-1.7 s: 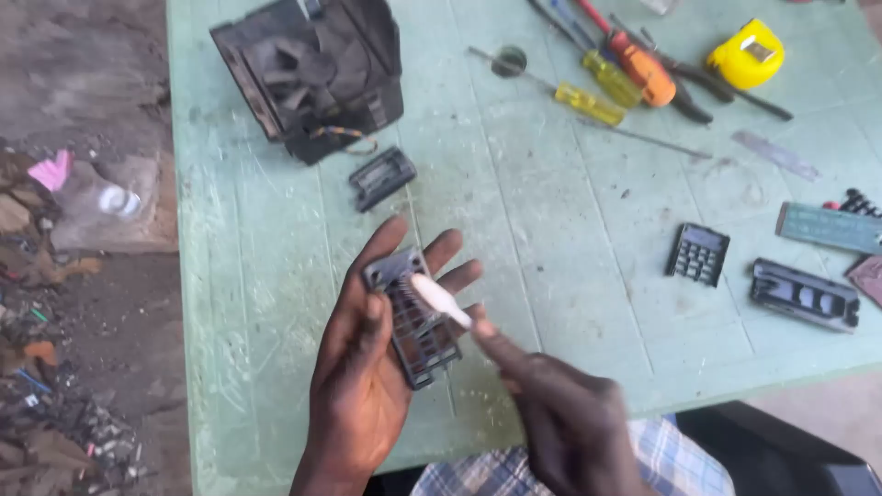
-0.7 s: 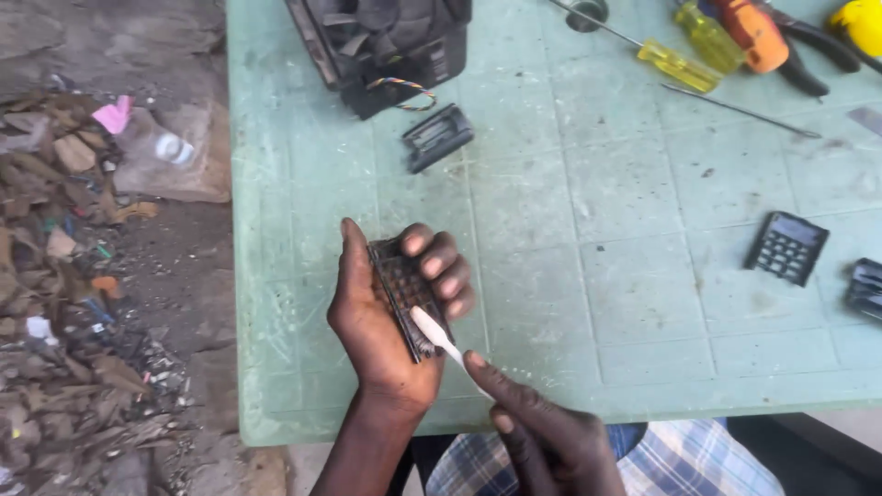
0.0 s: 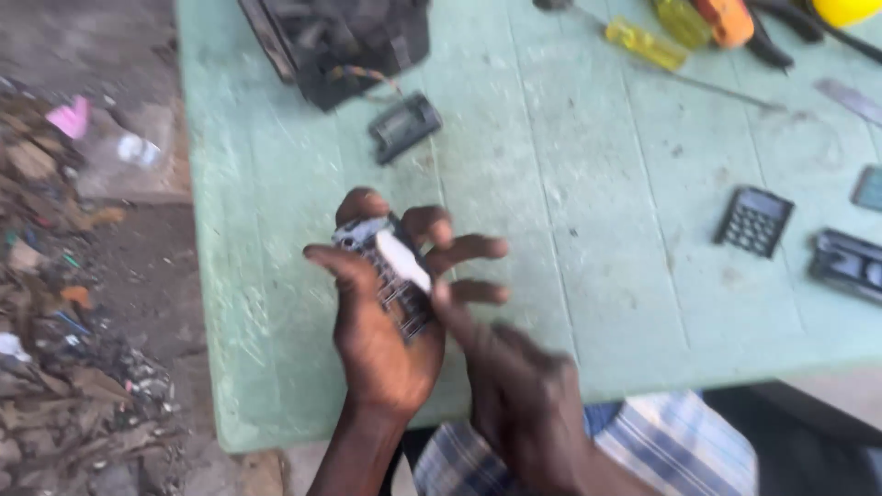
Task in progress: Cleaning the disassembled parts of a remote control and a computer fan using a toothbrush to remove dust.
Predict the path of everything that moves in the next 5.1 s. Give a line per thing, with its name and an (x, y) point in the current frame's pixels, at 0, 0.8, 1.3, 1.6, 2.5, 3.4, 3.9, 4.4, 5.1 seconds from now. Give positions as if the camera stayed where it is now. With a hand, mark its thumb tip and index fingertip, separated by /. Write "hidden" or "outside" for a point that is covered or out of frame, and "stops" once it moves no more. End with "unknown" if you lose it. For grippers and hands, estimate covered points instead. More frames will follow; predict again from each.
white and green toothbrush: (427, 285) (476, 392) (441, 271) (430, 256) (431, 357) (476, 357) (488, 372) (437, 284) (655, 355)
long black keypad grid casing: (390, 280) (347, 280) (403, 283) (402, 275) (356, 280) (342, 289) (327, 294) (395, 294) (320, 286)
left hand: (326, 256)/(388, 212) (273, 272)/(321, 215) (330, 264)/(398, 210) (333, 263)/(391, 193) (260, 252)/(348, 210) (250, 270)/(323, 215) (216, 286)/(296, 222) (300, 277)/(398, 222) (267, 239)/(321, 211)
right hand: (474, 369)/(448, 301) (508, 388)/(517, 342) (503, 352)/(464, 290) (488, 338)/(447, 275) (454, 397)/(448, 359) (525, 411)/(486, 369) (536, 445)/(504, 381) (498, 374)/(455, 300) (572, 439)/(547, 408)

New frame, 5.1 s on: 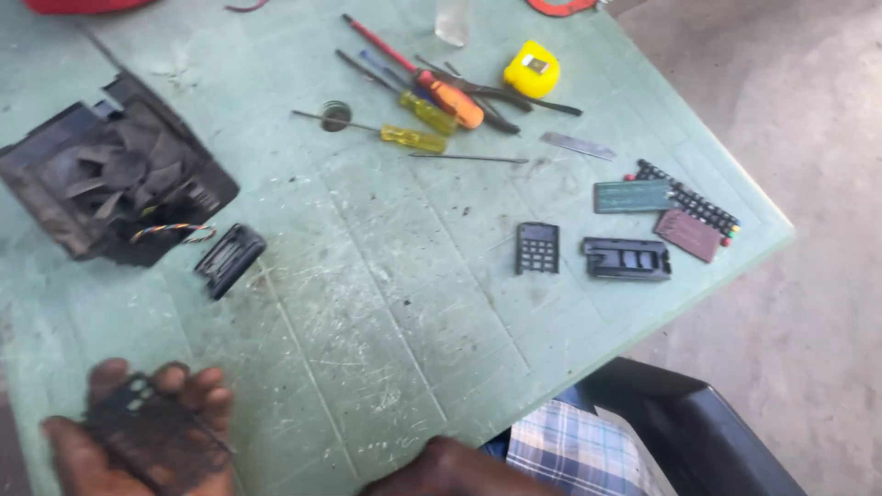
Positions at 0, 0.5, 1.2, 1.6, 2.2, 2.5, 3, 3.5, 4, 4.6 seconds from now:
white and green toothbrush: (439, 393) (579, 390) (558, 311) (443, 332) (305, 327) (285, 329) (285, 336) (316, 283) (333, 312) (382, 267)
long black keypad grid casing: (158, 435) (572, 191) (613, 188) stops
small black battery compartment: (230, 259) (230, 259) (234, 253) (228, 312) (266, 264) (256, 255) (250, 268) (263, 260) (267, 269) (311, 268)
left hand: (73, 411)/(137, 361) (585, 202)/(588, 195) (256, 287)/(202, 253) (193, 312)/(246, 256) (221, 223)/(284, 200) (213, 227)/(271, 210) (212, 236)/(253, 228) (191, 232)/(282, 201) (220, 226)/(297, 230) (324, 265)/(349, 241)
right hand: outside/(369, 476) (625, 435)/(573, 374) (581, 349)/(539, 292) (460, 369)/(430, 312) (363, 396)/(315, 317) (348, 390)/(290, 322) (342, 392)/(292, 327) (366, 326)/(332, 281) (371, 307)/(346, 285) (396, 292)/(390, 273)

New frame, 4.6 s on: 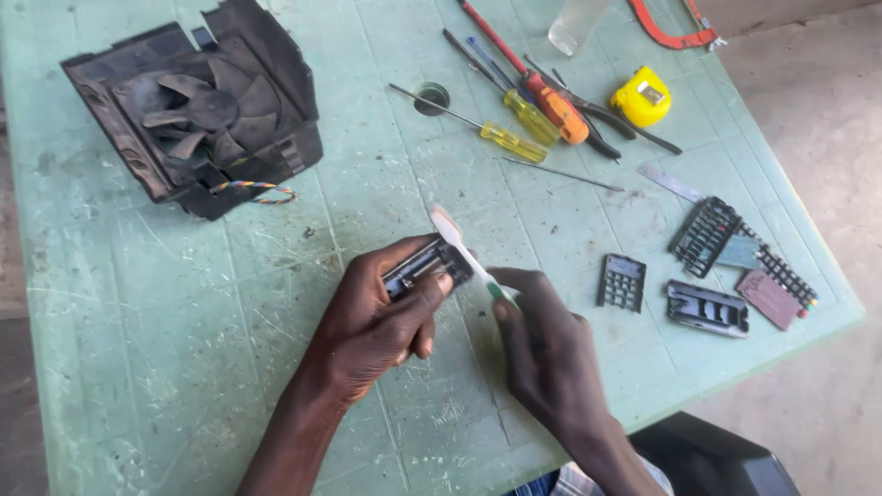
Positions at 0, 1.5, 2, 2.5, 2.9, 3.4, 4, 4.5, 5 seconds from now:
white and green toothbrush: (488, 280) (569, 318) (592, 314) (432, 286) (416, 303) (525, 290) (479, 302) (509, 311) (598, 302)
small black battery compartment: (426, 270) (417, 266) (455, 283) (383, 215) (396, 223) (387, 255) (395, 271) (417, 277) (415, 287)
left hand: (444, 271)/(462, 246) (441, 268)/(459, 230) (438, 305)/(489, 268) (371, 222)/(382, 178) (385, 233)/(389, 186) (393, 233)/(412, 216) (399, 241)/(430, 232) (424, 250)/(457, 246) (358, 230)/(438, 249)
right hand: (503, 310)/(492, 287) (588, 346)/(566, 348) (597, 333)/(590, 303) (446, 326)/(424, 291) (427, 364)/(421, 322) (542, 310)/(519, 293) (503, 333)/(484, 310) (526, 326)/(513, 335) (617, 325)/(593, 326)

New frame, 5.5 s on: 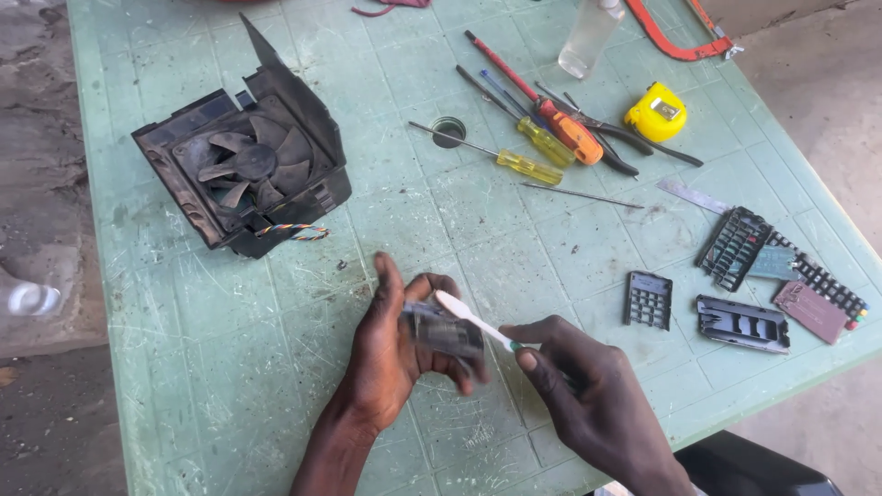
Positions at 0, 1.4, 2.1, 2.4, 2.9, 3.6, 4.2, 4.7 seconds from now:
white and green toothbrush: (506, 342) (569, 334) (531, 349) (515, 355) (489, 375) (513, 326) (589, 286) (624, 233)
small black battery compartment: (445, 335) (438, 294) (453, 298) (457, 296) (439, 282) (451, 288) (502, 304) (494, 297)
left hand: (379, 258)/(457, 307) (465, 359)/(444, 252) (439, 329)/(466, 273) (417, 327)/(463, 249) (392, 326)/(437, 230) (460, 304)/(462, 265) (470, 302)/(514, 265) (458, 298)/(500, 260)
right hand: (518, 357)/(497, 336) (583, 354)/(563, 334) (545, 368)/(528, 344) (536, 381)/(516, 359) (511, 392)/(484, 378) (541, 357)/(521, 333) (603, 293)/(594, 272) (640, 226)/(633, 221)

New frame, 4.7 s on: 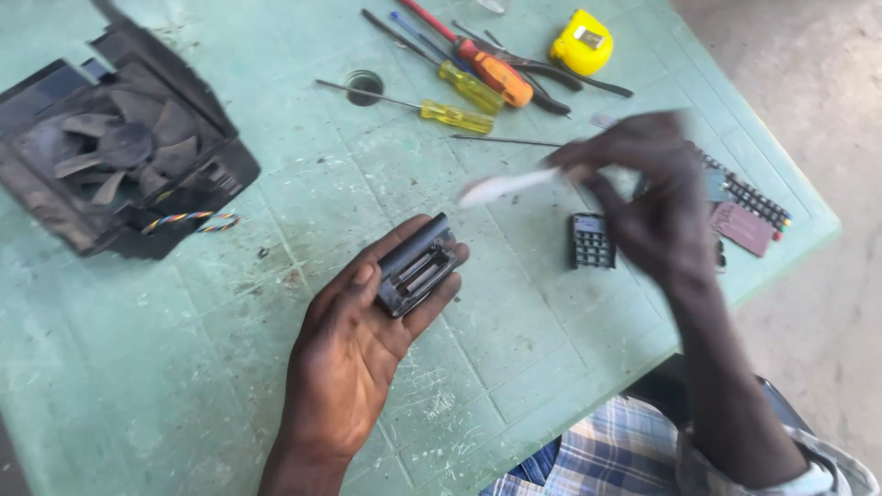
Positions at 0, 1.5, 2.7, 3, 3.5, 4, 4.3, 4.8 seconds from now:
white and green toothbrush: (551, 175) (582, 146) (508, 258) (475, 248) (498, 249) (463, 227) (443, 262) (436, 258)
small black battery compartment: (416, 265) (401, 280) (345, 267) (361, 268) (323, 262) (348, 253) (346, 253) (334, 249)
left hand: (370, 272)/(420, 222) (349, 276)/(418, 239) (293, 289)/(331, 211) (314, 289)/(350, 212) (273, 289)/(306, 206) (312, 277)/(337, 195) (313, 275)/(333, 201) (289, 269)/(325, 195)
right hand: (566, 165)/(558, 160) (599, 139)/(592, 131) (521, 260)/(506, 248) (487, 250)/(469, 239) (510, 252)/(503, 235) (473, 222)/(465, 219) (482, 257)/(453, 253) (450, 258)/(437, 247)

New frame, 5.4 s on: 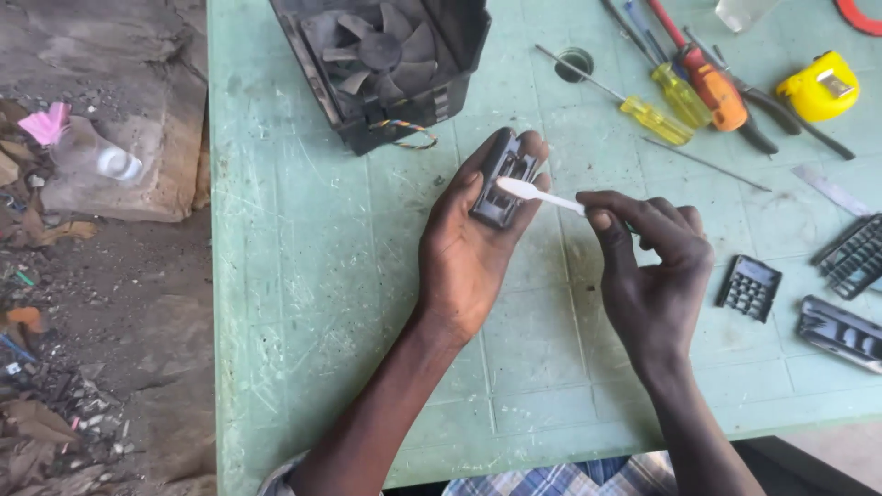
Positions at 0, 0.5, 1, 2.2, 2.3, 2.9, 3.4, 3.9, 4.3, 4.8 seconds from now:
white and green toothbrush: (576, 207) (605, 92) (592, 93) (630, 86) (632, 87) (633, 85) (713, 48) (799, 59) (628, 149) (632, 150)
small black battery compartment: (504, 179) (535, 84) (522, 114) (223, 106) (199, 113) (413, 117) (503, 150) (503, 145) (507, 136) (499, 140)
left hand: (479, 173)/(509, 136) (516, 46)/(540, 24) (505, 77)/(530, 62) (231, 89)/(241, 63) (199, 90)/(218, 72) (424, 86)/(440, 60) (512, 137)/(526, 116) (513, 133)/(526, 115) stops
right hand: (591, 208)/(581, 203) (608, 92)/(613, 88) (586, 97)/(590, 84) (631, 84)/(640, 82) (629, 86)/(640, 82) (633, 83)/(641, 82) (711, 54)/(724, 37) (808, 74)/(809, 55) (625, 152)/(636, 144) (628, 154)/(635, 141)

